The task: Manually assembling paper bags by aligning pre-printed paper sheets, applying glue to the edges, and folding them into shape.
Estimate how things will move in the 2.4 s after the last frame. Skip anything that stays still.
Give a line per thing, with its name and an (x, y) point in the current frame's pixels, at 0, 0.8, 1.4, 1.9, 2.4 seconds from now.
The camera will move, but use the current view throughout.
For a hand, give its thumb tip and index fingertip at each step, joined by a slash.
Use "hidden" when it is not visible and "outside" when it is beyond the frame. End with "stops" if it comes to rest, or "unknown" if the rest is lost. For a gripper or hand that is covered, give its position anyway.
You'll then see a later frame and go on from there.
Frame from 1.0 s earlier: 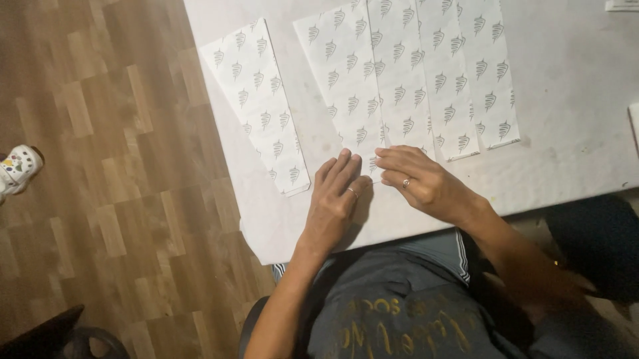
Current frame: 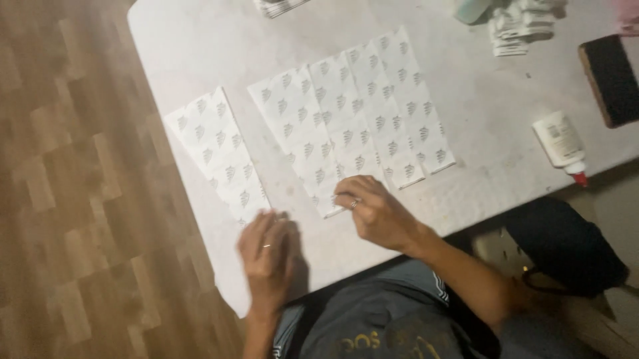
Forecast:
tapered white printed paper sheet: (217, 153) (223, 155) (244, 147) (239, 145) (239, 145)
left hand: (294, 231)/(285, 220) (267, 239)/(255, 223) (270, 235)/(266, 235) (274, 231)/(270, 231) (277, 231)/(287, 218)
right hand: (363, 200)/(335, 202) (269, 237)/(264, 231) (273, 230)/(275, 229) (279, 222)/(282, 221) (378, 188)/(371, 175)

